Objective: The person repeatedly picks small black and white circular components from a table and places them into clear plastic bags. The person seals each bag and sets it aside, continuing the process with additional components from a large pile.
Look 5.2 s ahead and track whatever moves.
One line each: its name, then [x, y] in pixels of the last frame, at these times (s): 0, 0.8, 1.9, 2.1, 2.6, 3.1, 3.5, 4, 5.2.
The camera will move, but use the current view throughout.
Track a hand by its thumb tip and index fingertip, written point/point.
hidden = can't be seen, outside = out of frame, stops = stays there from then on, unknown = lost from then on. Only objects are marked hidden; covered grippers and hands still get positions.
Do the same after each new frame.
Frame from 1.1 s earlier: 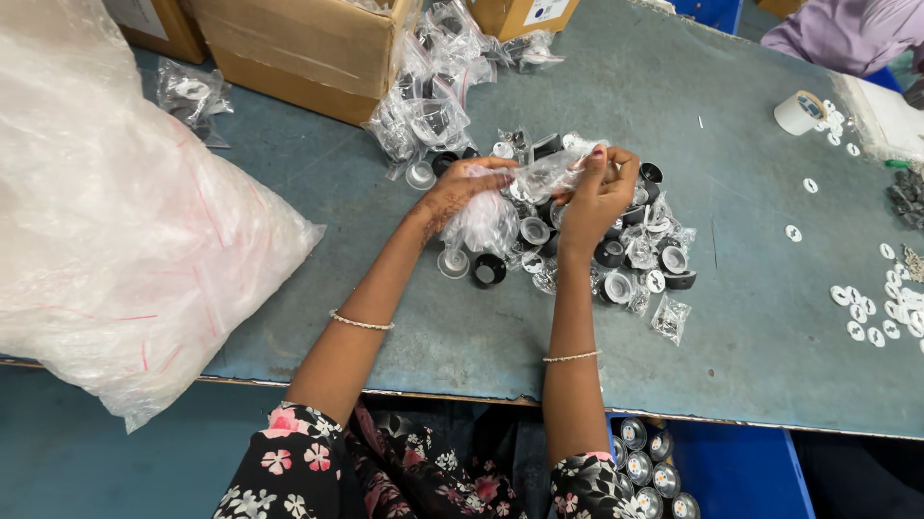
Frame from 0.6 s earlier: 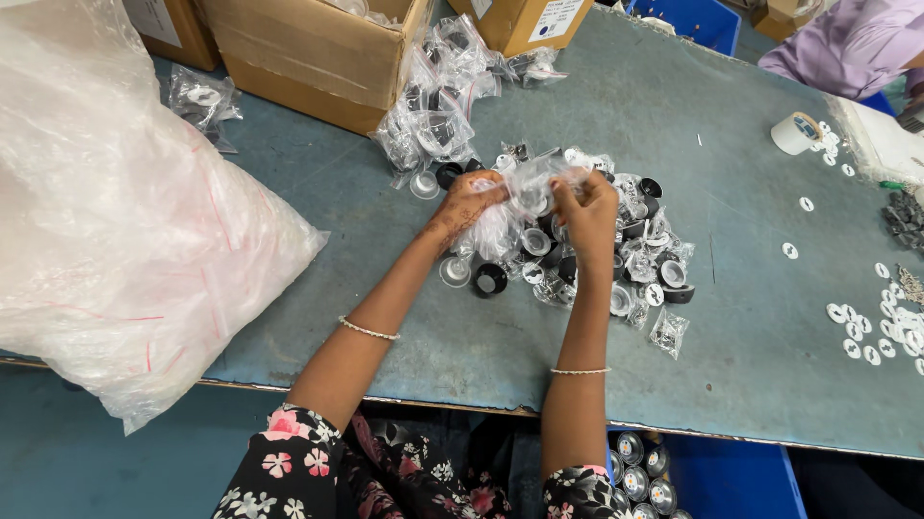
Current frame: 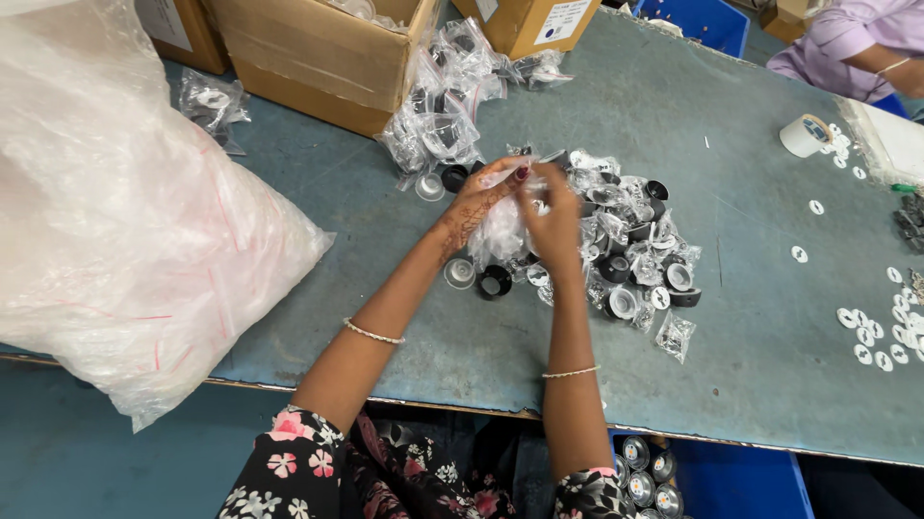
bunch of empty clear plastic bags: [497, 231] [444, 185] [479, 210] [485, 214] [481, 228] [473, 237] [481, 225] [493, 214] [491, 219]
small clear zip bag of components: hidden [501, 139] [533, 166] [527, 180] [524, 183] [514, 197] [518, 184] [520, 179] [611, 170]
left hand: [518, 175]/[523, 167] [442, 153]/[441, 134] [502, 176]/[506, 175] [505, 181]/[509, 182] [505, 194]/[506, 196] [512, 193]/[510, 201] [509, 186]/[508, 188] [506, 172]/[501, 180] [507, 176]/[511, 184]
right hand: [527, 184]/[534, 168] [510, 152]/[518, 134] [570, 174]/[583, 156] [545, 177]/[536, 181] [530, 189]/[526, 207] [518, 204]/[520, 213] [522, 199]/[532, 210] [540, 174]/[516, 189] [660, 173]/[654, 166]

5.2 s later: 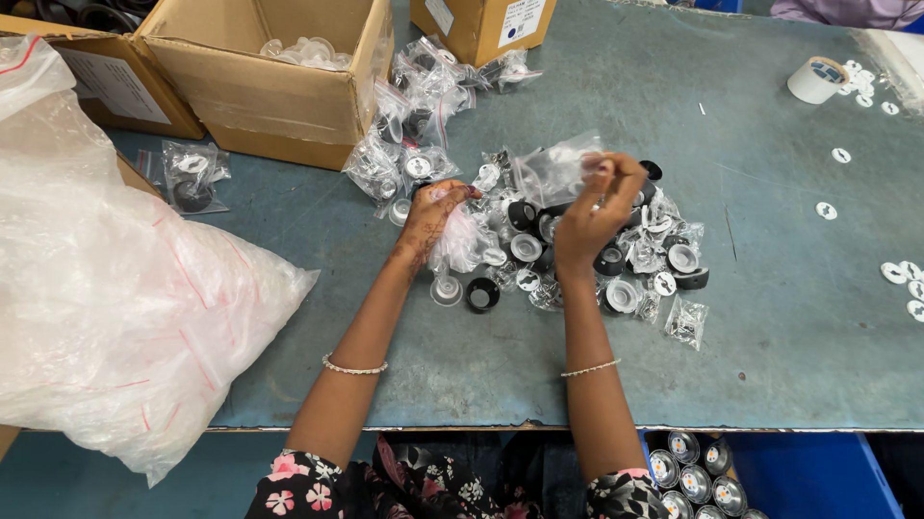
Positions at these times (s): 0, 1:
bunch of empty clear plastic bags: [461, 235] [452, 196]
left hand: [468, 191]/[475, 197] [412, 154]/[457, 162]
right hand: [605, 165]/[600, 159] [452, 215]/[457, 169]

